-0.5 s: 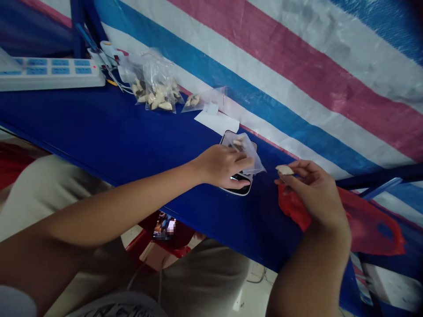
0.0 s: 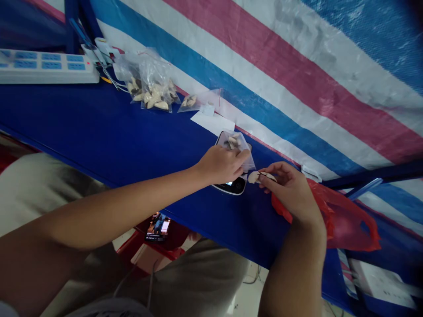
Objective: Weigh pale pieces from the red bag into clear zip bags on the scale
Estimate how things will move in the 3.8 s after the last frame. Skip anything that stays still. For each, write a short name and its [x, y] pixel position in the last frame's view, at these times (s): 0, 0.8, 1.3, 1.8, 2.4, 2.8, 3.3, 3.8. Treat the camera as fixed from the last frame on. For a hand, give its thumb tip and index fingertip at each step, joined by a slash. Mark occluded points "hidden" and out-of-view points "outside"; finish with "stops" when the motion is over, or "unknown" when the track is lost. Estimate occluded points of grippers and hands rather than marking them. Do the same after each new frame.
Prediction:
pale pieces: [259, 177] hidden hidden [235, 154] stops
left hand: [239, 163]/[245, 154] [242, 164]/[241, 163] [246, 167]/[244, 166] [203, 114]/[196, 121] [203, 121]/[188, 126] [201, 106]/[197, 127] [201, 108]/[185, 123] [209, 121]/[198, 127]
right hand: [257, 176]/[266, 172] [253, 164]/[259, 165] [251, 167]/[249, 175] [277, 166]/[268, 165] [264, 159]/[278, 177] [269, 165]/[270, 179] [266, 157]/[265, 169] [266, 155]/[264, 164]

